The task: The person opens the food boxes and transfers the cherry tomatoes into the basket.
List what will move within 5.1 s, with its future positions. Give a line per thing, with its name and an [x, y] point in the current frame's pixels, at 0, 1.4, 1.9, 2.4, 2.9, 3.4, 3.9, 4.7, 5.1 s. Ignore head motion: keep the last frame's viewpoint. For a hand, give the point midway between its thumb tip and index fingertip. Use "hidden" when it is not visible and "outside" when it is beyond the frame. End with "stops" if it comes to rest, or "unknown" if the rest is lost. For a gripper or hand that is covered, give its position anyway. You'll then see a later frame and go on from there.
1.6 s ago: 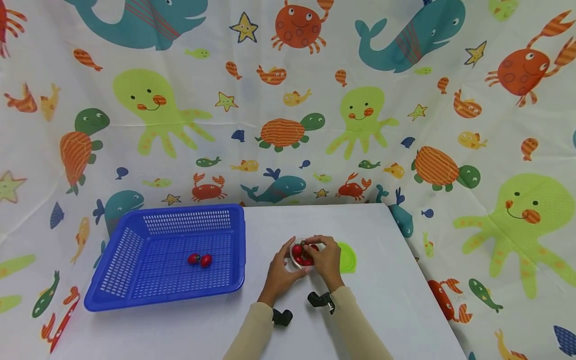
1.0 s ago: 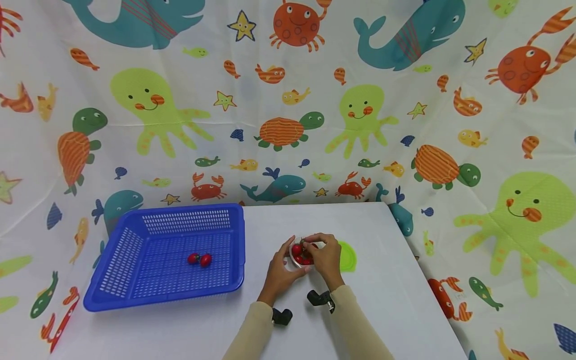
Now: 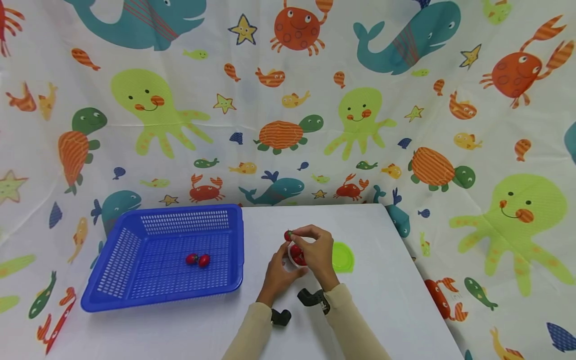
red cherry tomato: [288, 235] [242, 236] [221, 235] [204, 231] [191, 231] [181, 235] [186, 244] [193, 252] [198, 234]
right hand: [287, 233] [244, 234] [223, 231] [206, 229] [193, 230] [183, 234] [187, 243] [193, 253] [193, 250]

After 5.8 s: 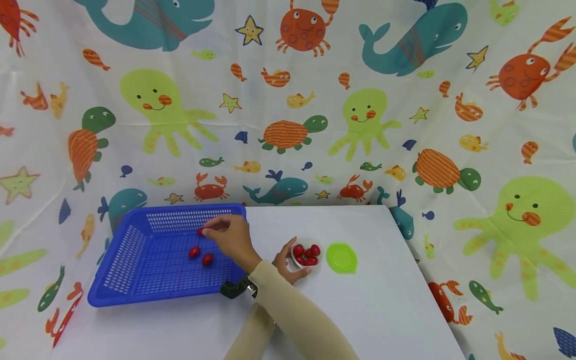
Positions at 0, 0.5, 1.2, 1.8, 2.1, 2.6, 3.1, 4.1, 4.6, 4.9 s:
right hand: [197, 230] [224, 224] [269, 223] [296, 234] [299, 241] [297, 244] [295, 245] [296, 245] [298, 240] [296, 236]

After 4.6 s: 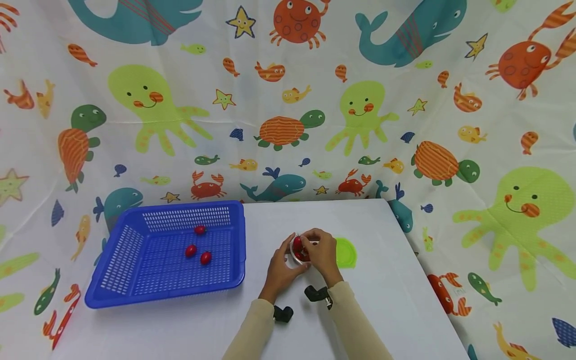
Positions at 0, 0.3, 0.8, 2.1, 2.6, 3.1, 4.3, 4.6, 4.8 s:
red cherry tomato: [297, 243] [295, 239] [285, 236] [245, 237] [228, 240] [215, 244] [196, 253] stops
right hand: [297, 237] [295, 233] [284, 230] [243, 227] [225, 230] [212, 233] [191, 244] stops

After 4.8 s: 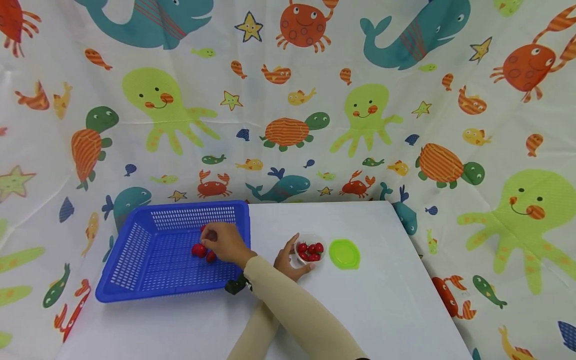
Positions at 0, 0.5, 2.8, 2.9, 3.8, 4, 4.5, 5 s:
red cherry tomato: [201, 250] [201, 254] [184, 282] stops
right hand: [196, 243] [196, 247] [254, 225] [262, 225] [309, 230] [314, 235] [315, 250] [315, 249]

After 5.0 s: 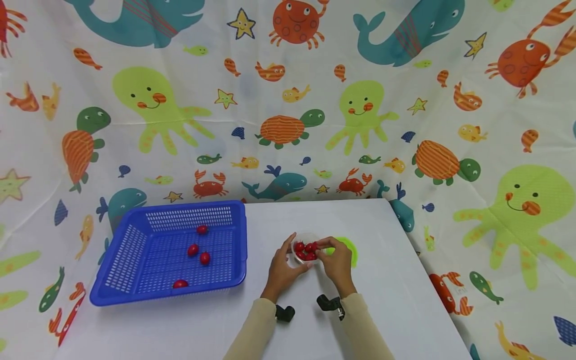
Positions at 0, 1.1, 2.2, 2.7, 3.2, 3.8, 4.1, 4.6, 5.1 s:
red cherry tomato: [314, 247] [309, 247] [279, 243] [264, 242] [249, 241] [231, 244] [221, 241] [213, 236] [201, 238]
right hand: [312, 248] [307, 242] [278, 237] [263, 235] [246, 234] [228, 236] [218, 232] [210, 227] [199, 229]

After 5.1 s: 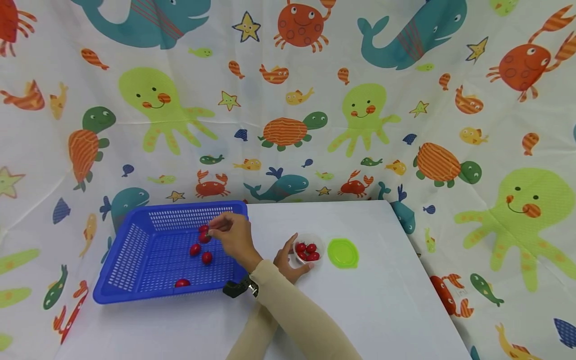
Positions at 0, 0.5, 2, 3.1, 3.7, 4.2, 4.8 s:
red cherry tomato: [204, 237] [199, 239] [203, 253] [218, 240] stops
right hand: [202, 228] [196, 231] [203, 245] [219, 219] [243, 220] [273, 224] [301, 229]

